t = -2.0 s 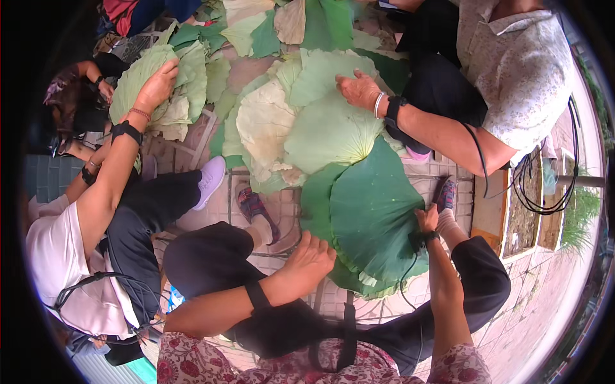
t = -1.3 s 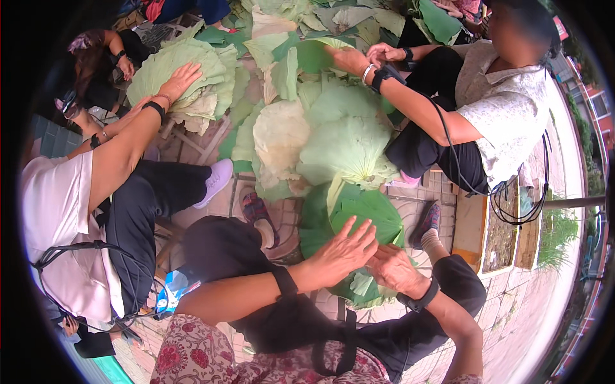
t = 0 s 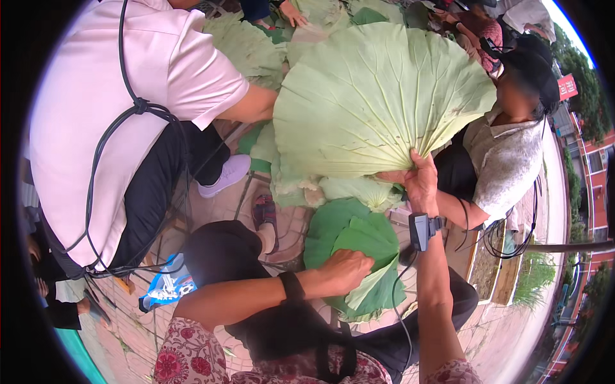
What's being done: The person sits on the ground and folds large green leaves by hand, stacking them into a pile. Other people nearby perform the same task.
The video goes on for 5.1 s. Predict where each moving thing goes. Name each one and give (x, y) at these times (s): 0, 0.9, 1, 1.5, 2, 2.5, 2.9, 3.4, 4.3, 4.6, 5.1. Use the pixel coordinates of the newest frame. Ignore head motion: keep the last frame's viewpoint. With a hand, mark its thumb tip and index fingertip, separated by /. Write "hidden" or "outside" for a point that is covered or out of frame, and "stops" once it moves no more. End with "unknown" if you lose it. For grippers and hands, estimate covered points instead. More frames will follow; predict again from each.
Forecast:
large dark green lotus leaf: (380, 101) (318, 158) (318, 158) (318, 158) (318, 158) (318, 158) (318, 158) (318, 158) (318, 158) hidden hidden
broad green lotus leaf: (368, 240) (368, 240) (380, 250) (378, 251) (373, 256) (362, 244) (392, 262) (411, 233) (375, 66) (330, 146) (337, 153)
folded green lotus leaf: hidden hidden hidden hidden hidden hidden (350, 263) (354, 260) (348, 251) (343, 246) (342, 237)
left hand: (366, 270)/(360, 268) (362, 223)/(359, 231) (356, 233)/(353, 240) (364, 251)/(356, 256) (357, 264)/(358, 263) (366, 276)/(366, 269) (350, 267)/(352, 264) (348, 263)/(349, 266) (351, 268)/(352, 272) (342, 265)/(344, 269) (341, 255)/(342, 258)
right hand: (411, 149)/(412, 140) (403, 254)/(408, 255) (399, 255)/(402, 259) (382, 258)/(382, 255) (355, 306)/(371, 273) (370, 287)/(374, 261) (414, 254)/(414, 242) (476, 194)/(472, 189) (439, 90)/(440, 72) (374, 175)/(367, 165) (378, 185)/(374, 169)

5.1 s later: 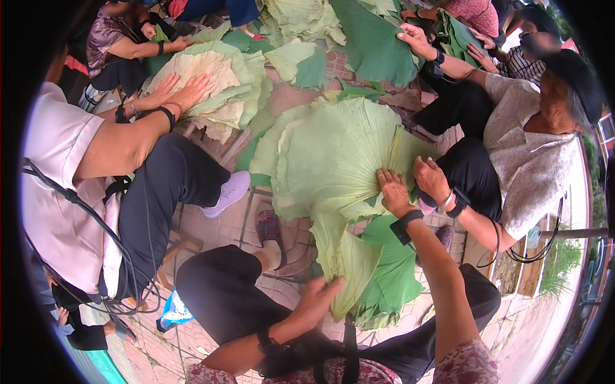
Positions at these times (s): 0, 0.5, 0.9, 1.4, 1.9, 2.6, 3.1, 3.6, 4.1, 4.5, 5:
broad green lotus leaf: (336, 158) (297, 169) (297, 169) (297, 169) (297, 169) hidden hidden hidden hidden hidden hidden
folded green lotus leaf: (344, 259) (324, 249) (352, 273) (362, 68) (345, 195) (342, 207) (342, 207) (342, 207) (342, 207) hidden hidden
bright green lotus leaf: (392, 264) (392, 264) (392, 264) (392, 264) (392, 264) (375, 260) (373, 260) (361, 265) (405, 129) (335, 154) (338, 186)
left hand: (341, 282)/(345, 282) (330, 266)/(334, 260) (342, 270)/(343, 264) (336, 276)/(347, 277) (336, 283)/(346, 290) (349, 288)/(351, 293) (354, 293)/(350, 295) (357, 297)/(354, 296) (363, 309)/(358, 306) (360, 316)/(356, 314) (359, 315)/(355, 311)
right hand: (387, 189)/(380, 172) (339, 307)/(350, 277) (380, 273)/(377, 264) (415, 152)/(397, 125) (360, 196)/(365, 169) (403, 266)/(413, 258) (396, 260)/(403, 254) (382, 270)/(384, 264) (441, 132)/(441, 120) (369, 180)/(356, 167) (360, 194)/(363, 174)

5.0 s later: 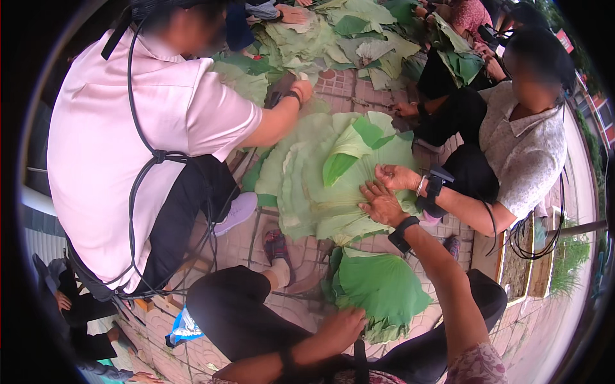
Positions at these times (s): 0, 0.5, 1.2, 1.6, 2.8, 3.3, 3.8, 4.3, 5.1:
bunch of stacked lotus leaves: (381, 291) (381, 291) (378, 298) (385, 304) (316, 360) (295, 334) (285, 322) (303, 303) (309, 314)
small green lotus leaf: hidden hidden hidden hidden (334, 294) (357, 254) (362, 122) (362, 171) (362, 171)
withered brown-green lotus leaf: hidden hidden hidden hidden hidden hidden hidden (352, 347) (326, 350)
left hand: (365, 320)/(360, 316) (360, 311)/(355, 310) (352, 306)/(348, 305) (363, 291)/(361, 297) (324, 318)/(321, 304) (318, 314)/(316, 300) (321, 322)/(321, 307) (281, 325)/(274, 308) (308, 320)/(297, 300)
right hand: (363, 204)/(364, 185) (407, 264)/(416, 248) (390, 283)/(395, 265) (384, 290)/(387, 275) (348, 339)/(348, 325) (399, 242)/(397, 245) (394, 160)/(395, 144) (393, 218)/(388, 210) (342, 336)/(338, 315)

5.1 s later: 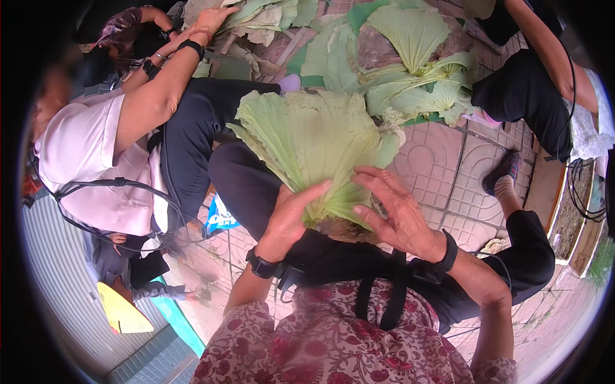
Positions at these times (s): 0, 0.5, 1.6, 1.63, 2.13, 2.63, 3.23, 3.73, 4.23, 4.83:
bunch of stacked lotus leaves: (315, 158) (308, 184) (337, 175) (337, 173) (337, 175) (338, 172) (336, 181) (326, 193) (323, 187) (340, 176)
small spotted lotus leaf: (317, 144) (293, 201) (349, 109) (348, 103) outside (413, 26) (392, 40) stops
fan-shaped green lotus leaf: hidden hidden (331, 182) (331, 179) (325, 172) (330, 167) (327, 178) (314, 193) (363, 177) outside
brown-speckled lotus leaf: hidden hidden hidden hidden hidden hidden hidden hidden (326, 176) (346, 172)
left hand: (327, 184)/(321, 163) (325, 210)/(338, 189) (345, 213)/(351, 188) (345, 214)/(350, 189) (344, 223)/(345, 194) (344, 222)/(346, 195) (342, 213)/(350, 192) (342, 225)/(348, 192) (349, 226)/(351, 194) (344, 225)/(344, 191)
right hand: (362, 210)/(360, 179) (327, 218)/(330, 200) (408, 77)/(409, 87) (413, 66)/(413, 75) (433, 21)/(432, 13) (428, 74)/(428, 58) (354, 231)/(359, 194) (354, 235)/(360, 198) (396, 179)/(390, 172) outside

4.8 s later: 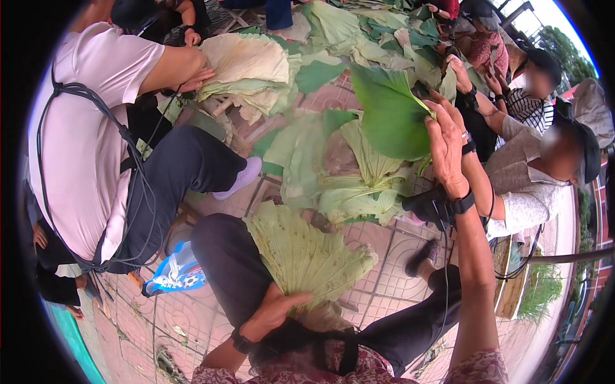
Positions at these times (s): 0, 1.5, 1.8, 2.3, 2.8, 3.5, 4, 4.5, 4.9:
bunch of stacked lotus leaves: (307, 257) (328, 270) (324, 271) (324, 256) (338, 249) (331, 241) (322, 231) (322, 228) (334, 236)
fan-shaped green lotus leaf: (392, 113) (366, 153) (366, 153) (366, 153) (366, 153) (366, 153) hidden hidden hidden
brown-speckled lotus leaf: (309, 254) (326, 256) (325, 257) (333, 246) (353, 237) (399, 120) (358, 152) stops
left hand: (311, 298)/(308, 270) (348, 295)/(344, 265) (350, 316)/(351, 280) (354, 299)/(352, 285) (347, 272)/(347, 261) (334, 274)/(335, 259) (330, 268)/(331, 252) (349, 257)/(348, 250) (364, 271)/(357, 262)
right hand: (427, 123)/(420, 110) (356, 309)/(360, 274) (360, 318)/(354, 281) (363, 274)/(346, 276) (363, 251)/(363, 251) (394, 143)/(389, 130) (360, 207)/(358, 194) (348, 268)/(353, 243) (368, 257)/(368, 243)

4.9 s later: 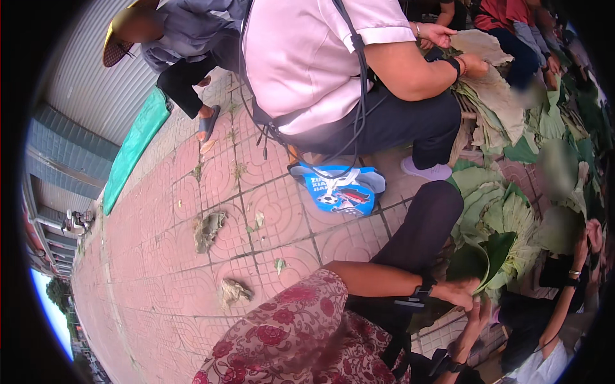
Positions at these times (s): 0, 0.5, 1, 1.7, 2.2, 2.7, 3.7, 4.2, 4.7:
bunch of stacked lotus leaves: (473, 269) (471, 273) (466, 280) (468, 280) (471, 275) (480, 256) (477, 269) (466, 261) (461, 254)
narrow folded lotus leaf: (498, 252) (499, 281) (539, 258) (534, 224) (506, 234) (507, 230) (507, 230) (507, 230) hidden
withered brown-green lotus leaf: hidden (455, 305) (452, 309) (451, 311) (458, 308) (470, 287) (461, 303) (457, 296) (519, 283)
left hand: (466, 309)/(466, 299) (469, 287)/(472, 285) (458, 293)/(464, 290) (448, 304)/(459, 298) (453, 301)/(464, 293) (471, 279)/(478, 274) (478, 282)/(481, 276) (462, 276)/(467, 269) (457, 262)/(460, 255)
right hand: (482, 300)/(482, 293) (505, 296)/(492, 296) (555, 281)/(544, 279) (543, 252)/(545, 244) (515, 250)/(521, 238) (483, 283)/(486, 279) (481, 304)/(482, 292) (471, 292)/(472, 285) (541, 262)/(544, 264)

